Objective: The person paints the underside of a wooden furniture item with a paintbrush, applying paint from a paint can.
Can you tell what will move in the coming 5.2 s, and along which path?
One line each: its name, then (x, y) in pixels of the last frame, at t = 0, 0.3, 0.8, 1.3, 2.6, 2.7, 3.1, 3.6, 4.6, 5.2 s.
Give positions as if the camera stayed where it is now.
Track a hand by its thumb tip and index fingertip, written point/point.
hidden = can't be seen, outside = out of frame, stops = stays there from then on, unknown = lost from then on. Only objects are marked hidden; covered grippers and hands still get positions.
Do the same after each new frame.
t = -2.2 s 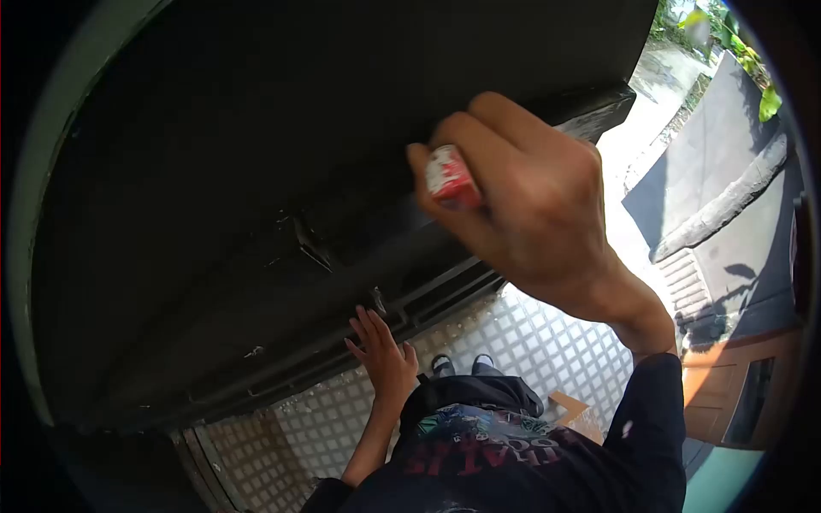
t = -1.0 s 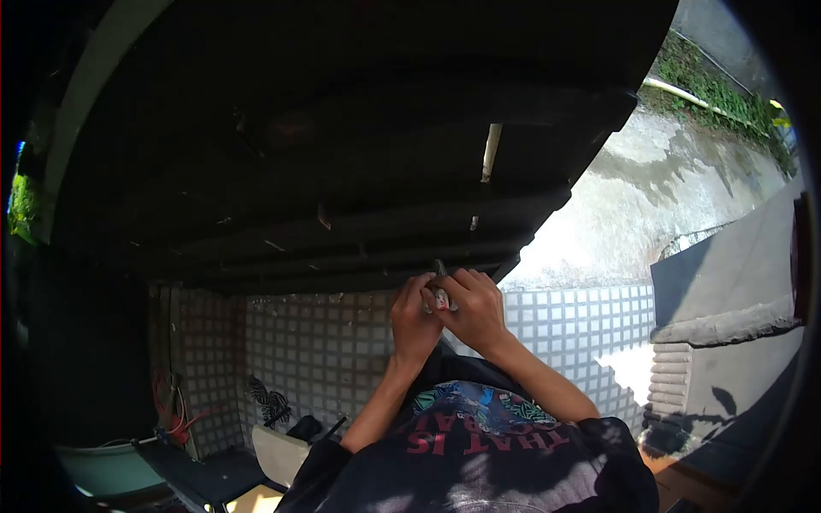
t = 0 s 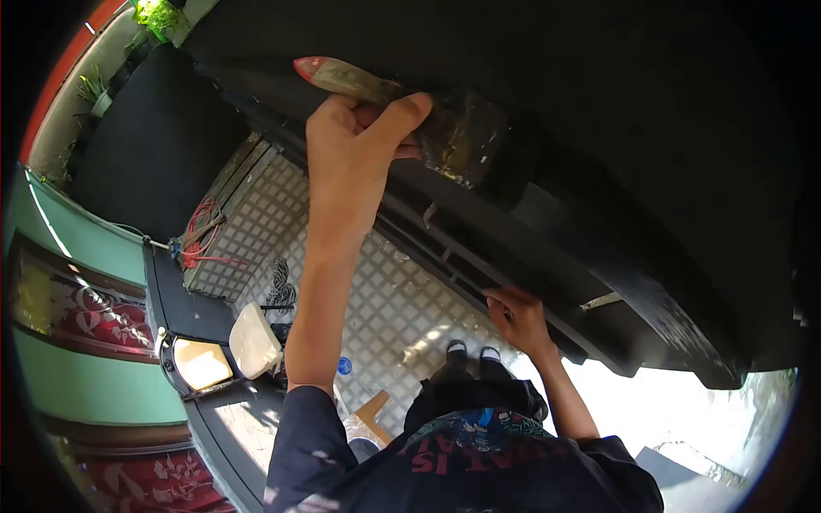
paintbrush with red-tipped handle: (408, 109) (406, 110) (443, 142) (342, 103) (311, 86) (328, 91) (412, 92) (394, 64) (326, 61) (379, 57)
left hand: (419, 93)/(414, 93) (402, 91)/(403, 100) (474, 104)/(449, 131) (345, 70)/(336, 108) (312, 62)/(308, 74) (342, 66)/(332, 73) (453, 116)/(425, 93) (421, 37)/(390, 70) (345, 43)/(319, 70) (413, 62)/(378, 71)

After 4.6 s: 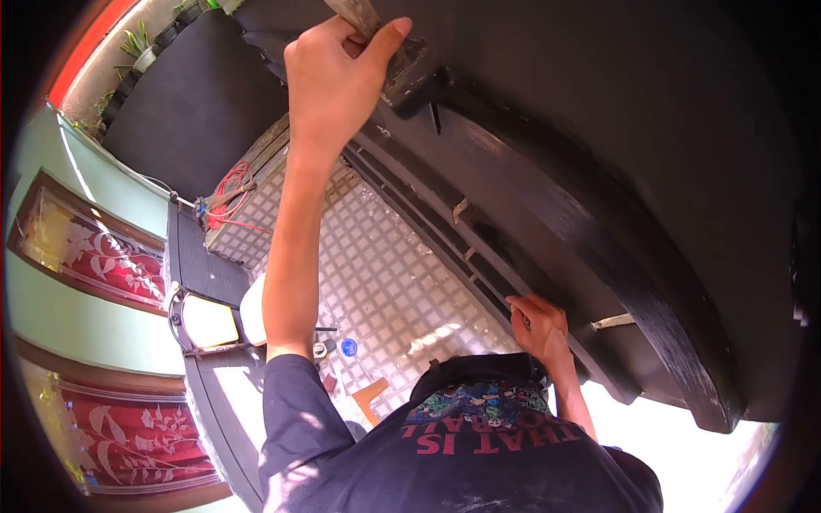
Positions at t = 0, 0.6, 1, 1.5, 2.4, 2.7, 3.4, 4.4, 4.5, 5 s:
paintbrush with red-tipped handle: (385, 45) (437, 49) (468, 69) (402, 42) (518, 109) (373, 66) (419, 126) (377, 84) (395, 108) (465, 160)
left hand: (405, 31)/(377, 52) (468, 59)/(435, 62) (489, 48)/(474, 70) (428, 30)/(400, 42) (528, 128)/(506, 108) (382, 31)/(370, 31) (435, 86)/(415, 121) (388, 53)/(380, 78) (408, 74)/(394, 101) (502, 114)/(473, 151)

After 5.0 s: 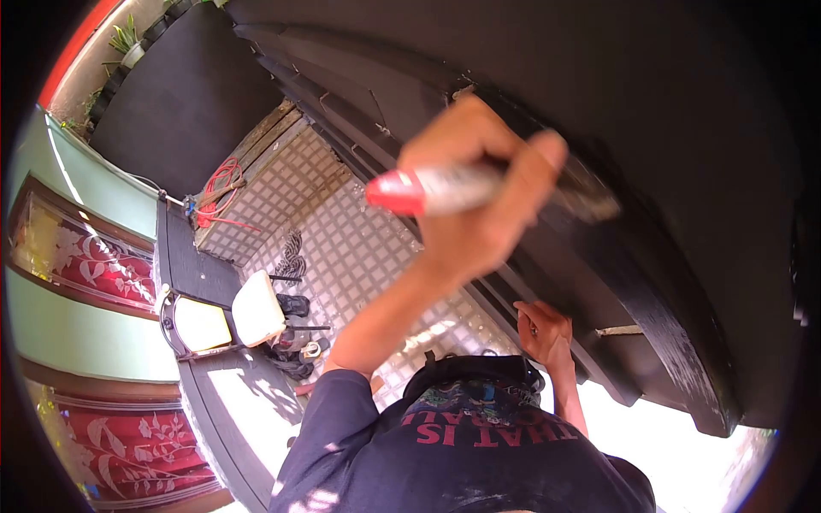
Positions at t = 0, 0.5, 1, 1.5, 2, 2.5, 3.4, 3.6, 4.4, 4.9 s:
paintbrush with red-tipped handle: (511, 187) (387, 83) (398, 106) (447, 141) (365, 140) (412, 164) (493, 269) (480, 219) (480, 235) (453, 212)
left hand: (555, 141)/(518, 177) (399, 45)/(389, 81) (405, 54)/(400, 99) (452, 101)/(442, 134) (360, 108)/(346, 105) (432, 164)/(412, 142) (494, 286)/(485, 259) (477, 235)/(471, 212) (482, 245)/(467, 232) (451, 222)/(449, 194)

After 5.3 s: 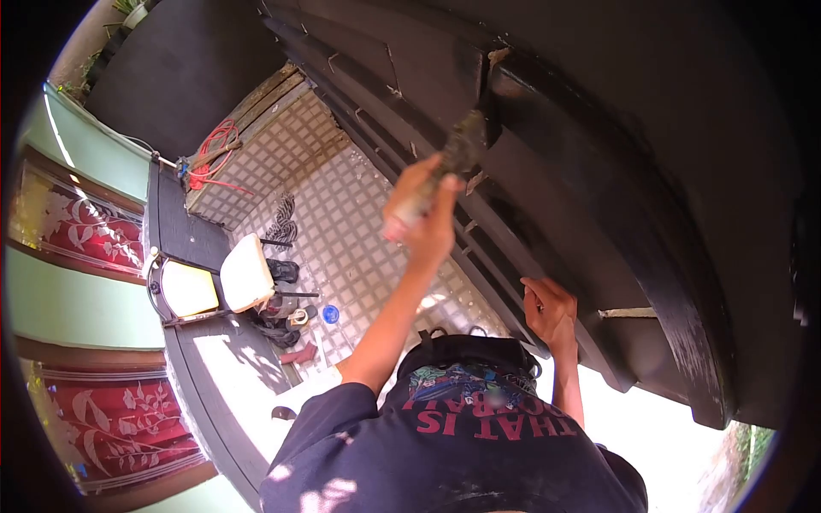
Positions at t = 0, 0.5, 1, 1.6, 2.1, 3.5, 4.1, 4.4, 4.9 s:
paintbrush with red-tipped handle: (444, 169) (488, 192) (487, 208) (417, 139) (447, 97) (592, 132) (631, 251) (642, 342) (463, 271)
left hand: (445, 178)/(434, 156) (483, 207)/(482, 180) (489, 220)/(483, 197) (417, 149)/(408, 128) (456, 105)/(450, 79) (606, 154)/(627, 132) (623, 250)/(649, 228) (631, 365)/(649, 347) (474, 274)/(471, 267)

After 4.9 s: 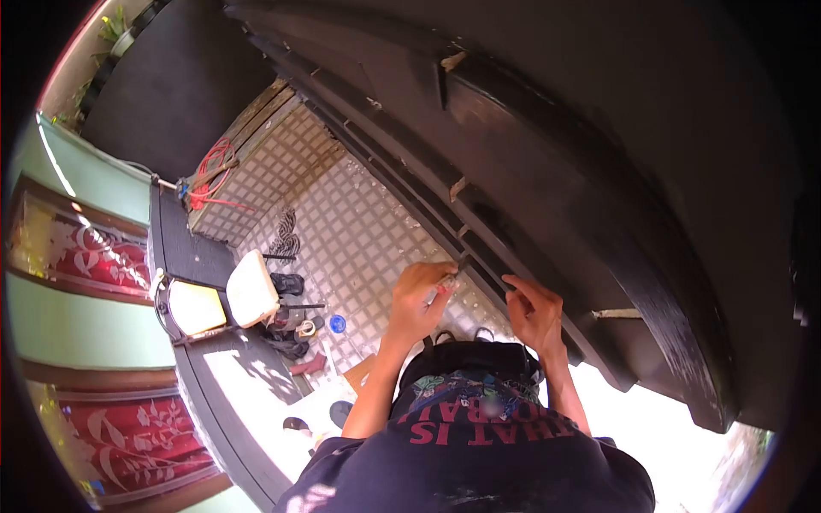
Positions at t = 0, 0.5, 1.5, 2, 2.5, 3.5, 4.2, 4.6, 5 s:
paintbrush with red-tipped handle: (444, 282) (431, 322) (448, 197) (591, 431) (414, 171) (569, 353) (570, 368) (506, 251) (476, 248)
left hand: (455, 284)/(451, 278) (428, 327)/(426, 324) (453, 212)/(463, 172) (473, 214)/(489, 165) (457, 223)/(486, 187) (465, 215)/(487, 173) stops
right hand: (509, 298)/(506, 278) (417, 327)/(411, 293) (443, 213)/(479, 190) (575, 460)/(615, 451) (397, 185)/(430, 188) (566, 373)/(572, 364) (564, 357)/(572, 355) (493, 255)/(521, 262) (452, 260)/(487, 271)

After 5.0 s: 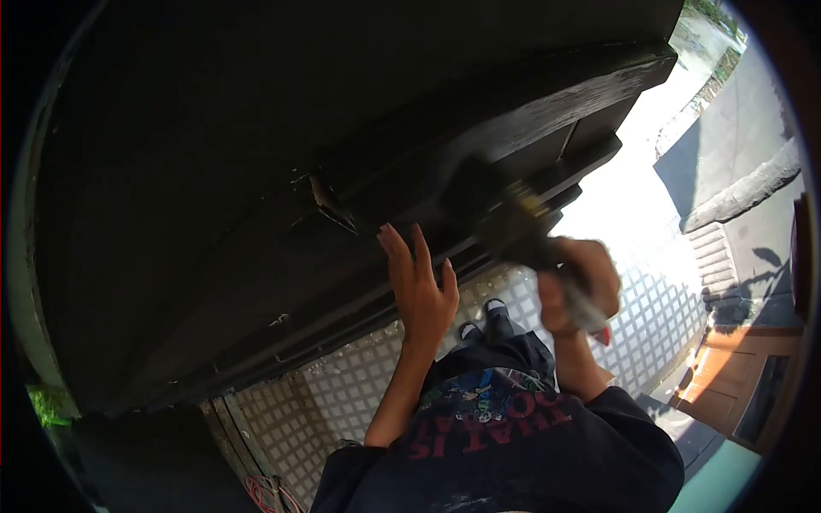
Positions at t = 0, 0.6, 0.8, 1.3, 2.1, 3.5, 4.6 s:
paintbrush with red-tipped handle: (532, 244) (666, 161) (596, 173) (492, 230) (429, 294) (688, 186) (656, 128)
right hand: (540, 271)/(557, 237) (660, 158)/(665, 150) (588, 184)/(599, 173) (486, 247)/(497, 214) (438, 311)/(446, 281) (692, 184)/(690, 177) (648, 140)/(664, 122)

